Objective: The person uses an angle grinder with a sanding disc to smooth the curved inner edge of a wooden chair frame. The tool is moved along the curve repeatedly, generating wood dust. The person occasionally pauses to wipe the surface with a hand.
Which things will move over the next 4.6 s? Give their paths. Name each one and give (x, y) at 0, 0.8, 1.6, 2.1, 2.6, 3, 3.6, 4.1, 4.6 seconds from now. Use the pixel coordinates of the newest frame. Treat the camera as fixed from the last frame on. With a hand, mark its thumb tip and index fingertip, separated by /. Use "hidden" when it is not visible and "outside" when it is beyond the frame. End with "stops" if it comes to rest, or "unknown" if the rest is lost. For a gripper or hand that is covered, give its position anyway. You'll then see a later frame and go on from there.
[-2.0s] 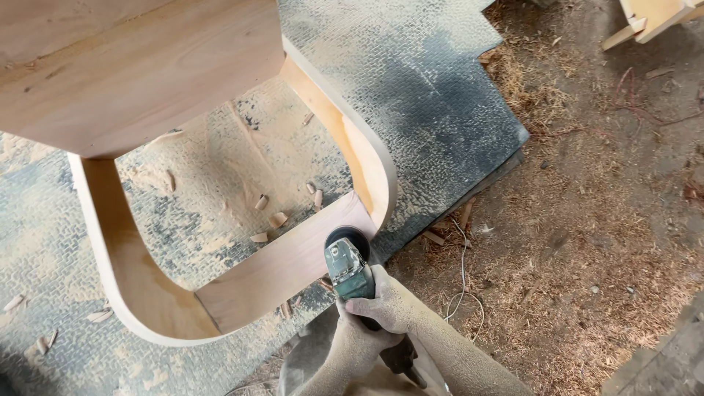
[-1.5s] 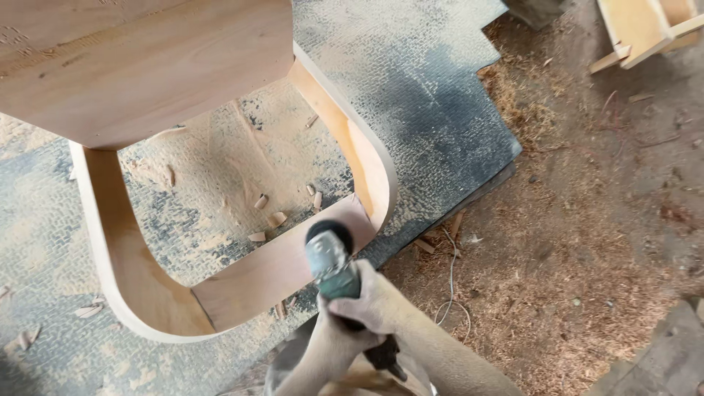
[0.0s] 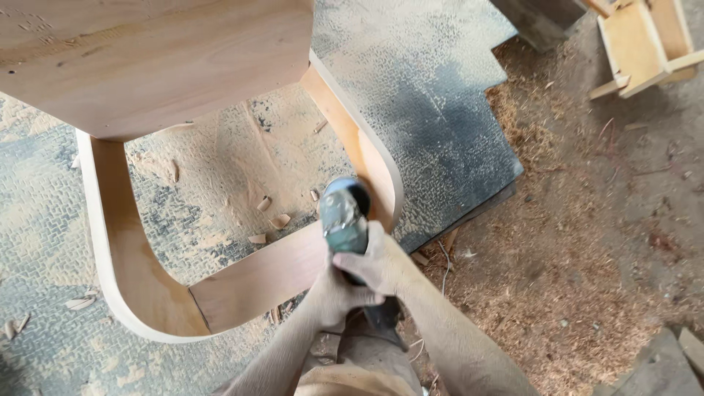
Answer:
green angle grinder with sanding disc: (350, 241) (356, 268) (318, 278) (360, 223) (341, 262) (290, 292) (383, 240) (357, 275) (422, 297)
left hand: (386, 298)/(355, 234) (388, 318)/(354, 260) (364, 322)/(337, 278) (391, 279)/(380, 235) (377, 304)/(331, 267) (335, 320)/(287, 303) (411, 299)/(400, 250) (391, 322)/(348, 278) (363, 310)/(323, 255)
right hand: (338, 261)/(361, 236) (343, 284)/(361, 258) (311, 298)/(315, 267) (348, 242)/(374, 227) (331, 273)/(340, 254) (287, 304)/(272, 287) (369, 257)/(395, 235) (347, 290)/(359, 265) (412, 314)/(415, 288)

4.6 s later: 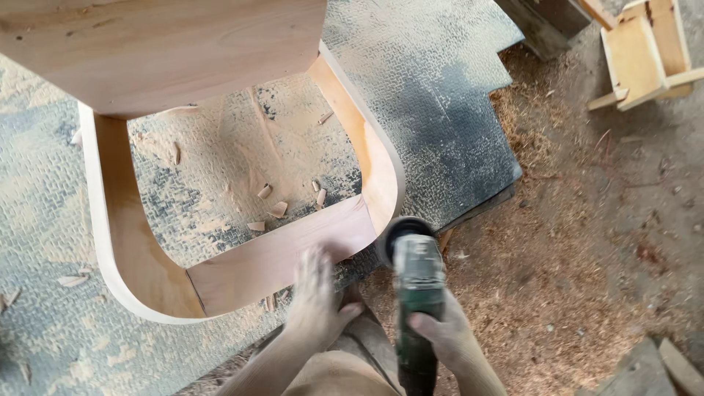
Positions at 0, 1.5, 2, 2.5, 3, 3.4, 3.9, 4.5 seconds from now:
green angle grinder with sanding disc: (419, 299) (472, 329) (357, 315) (348, 319) (324, 312) (293, 307) (383, 275) (441, 248)
left hand: (359, 308)/(323, 251) (362, 267)/(365, 223) (216, 339)/(224, 291) (128, 368)/(146, 300) (294, 393)/(271, 337) (329, 345)/(288, 311) (413, 325)/(387, 268) (462, 313)/(450, 247)
right hand: (409, 316)/(412, 291) (469, 334)/(467, 314) (351, 321)/(349, 299) (342, 324)/(341, 305) (317, 322)/(317, 306) (288, 321)/(290, 297) (366, 283)/(383, 269) (429, 253)/(441, 243)

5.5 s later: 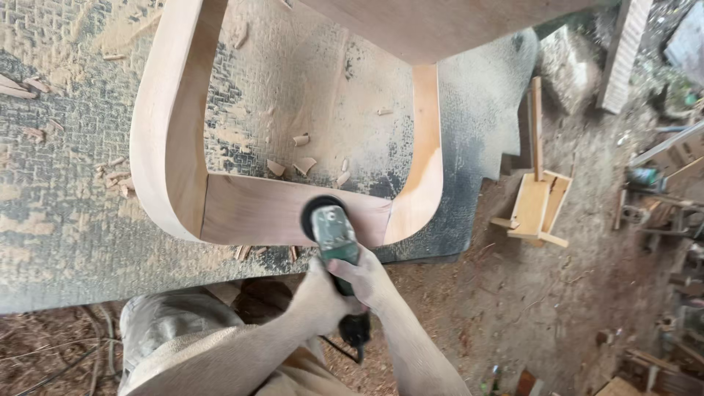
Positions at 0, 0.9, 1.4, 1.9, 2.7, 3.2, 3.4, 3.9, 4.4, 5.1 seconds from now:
green angle grinder with sanding disc: (342, 260) (463, 268) (333, 253) (371, 253) (465, 254) (317, 232) (338, 235) (453, 255) (478, 262) (347, 231)
left hand: (362, 308)/(331, 276) (468, 328)/(471, 274) (350, 301)/(305, 261) (392, 303)/(362, 260) (457, 313)/(442, 255) (340, 279)/(292, 243) (360, 284)/(318, 250) (470, 308)/(468, 260) (469, 312)/(468, 252) (369, 277)/(331, 242)
right hand: (328, 266)/(331, 248) (447, 263)/(448, 263) (331, 263)/(327, 246) (357, 254)/(359, 241) (454, 252)/(453, 244) (312, 243)/(306, 224) (327, 239)/(328, 227) (435, 250)/(438, 248) (466, 247)/(465, 243) (338, 237)/(339, 221)

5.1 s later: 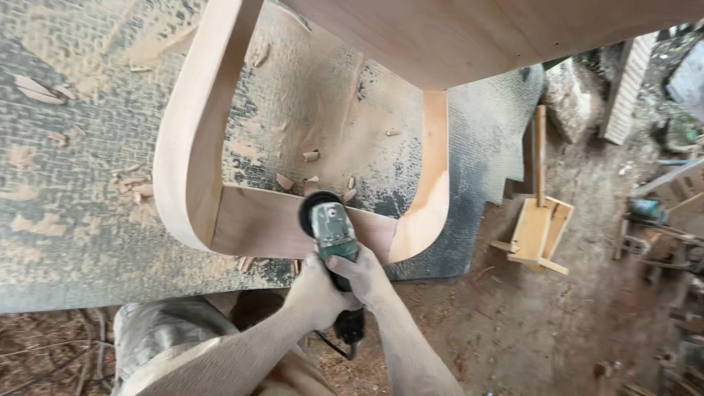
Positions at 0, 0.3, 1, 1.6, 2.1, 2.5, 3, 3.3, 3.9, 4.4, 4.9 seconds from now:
green angle grinder with sanding disc: (339, 256) (418, 277) (519, 323) (453, 292) (310, 255) (363, 261) (454, 264) (487, 263) (326, 248) (440, 263) (482, 249)
left hand: (358, 305)/(322, 266) (438, 332)/(431, 285) (462, 279)/(440, 219) (284, 241)/(306, 199) (319, 322)/(271, 249) (390, 315)/(351, 266) (476, 326)/(447, 272) (492, 327)/(473, 267) (347, 302)/(301, 261) (460, 319)/(464, 279) (486, 308)/(486, 256)
right hand: (329, 262)/(331, 245) (401, 278)/(409, 274) (526, 314)/(511, 304) (456, 291)/(443, 270) (305, 255)/(302, 239) (352, 259)/(354, 248) (437, 258)/(442, 262) (474, 253)/(472, 254) (325, 250)/(319, 242) (422, 259)/(427, 262) (470, 236)/(468, 242)

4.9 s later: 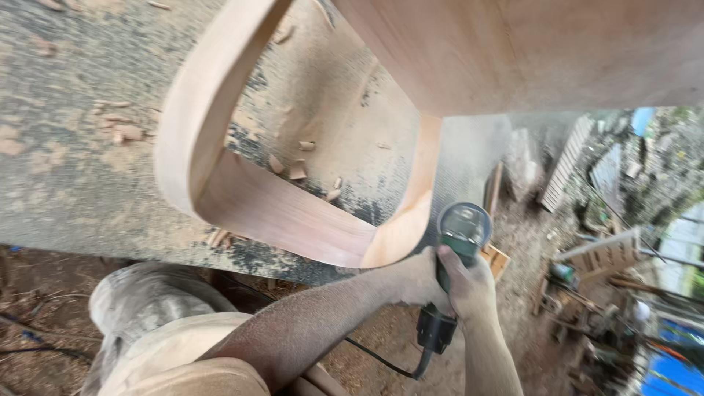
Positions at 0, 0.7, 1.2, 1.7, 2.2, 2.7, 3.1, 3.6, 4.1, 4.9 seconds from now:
green angle grinder with sanding disc: (454, 263) (316, 256) (400, 279) (447, 285) (316, 268) (395, 297) (437, 313) (419, 291) (317, 263) (446, 307)
left hand: (452, 318)/(457, 270) (335, 310)/(297, 264) (418, 334)/(422, 294) (446, 338)/(462, 301) (330, 320)/(291, 274) (411, 353)/(403, 306) (453, 371)/(440, 311) (415, 351)/(390, 285) (333, 318)/(293, 272) (461, 368)/(459, 319)
right hand: (445, 250)/(441, 255) (305, 256)/(305, 241) (383, 274)/(386, 282) (433, 272)/(434, 275) (309, 277)/(308, 256) (376, 293)/(378, 296) (418, 304)/(419, 308) (404, 283)/(403, 271) (306, 267)/(308, 252) (431, 299)/(431, 304)

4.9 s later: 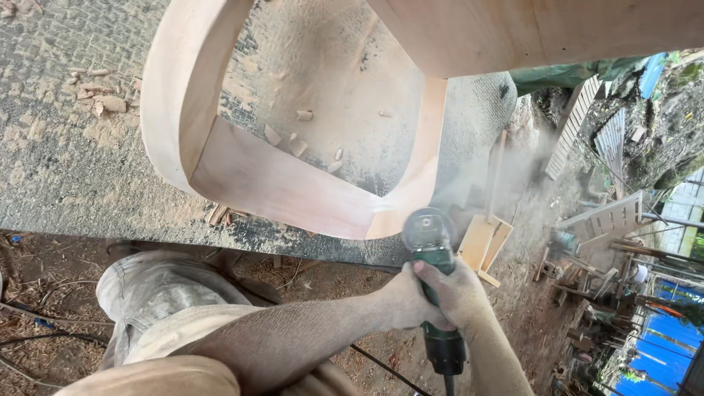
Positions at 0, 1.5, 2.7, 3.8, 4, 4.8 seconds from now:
green angle grinder with sanding disc: (435, 272) (413, 269) (358, 256) (498, 322) (502, 325) (458, 306)
left hand: (449, 331)/(448, 284) (430, 322)/(415, 267) (374, 308)/(351, 264) (451, 284)/(423, 230) (463, 213)/(433, 167) (456, 241)/(426, 196)
right hand: (418, 265)/(420, 271) (395, 262)/(399, 263) (343, 253)/(346, 244) (509, 317)/(494, 304) (512, 321)/(497, 309) (468, 306)/(451, 294)

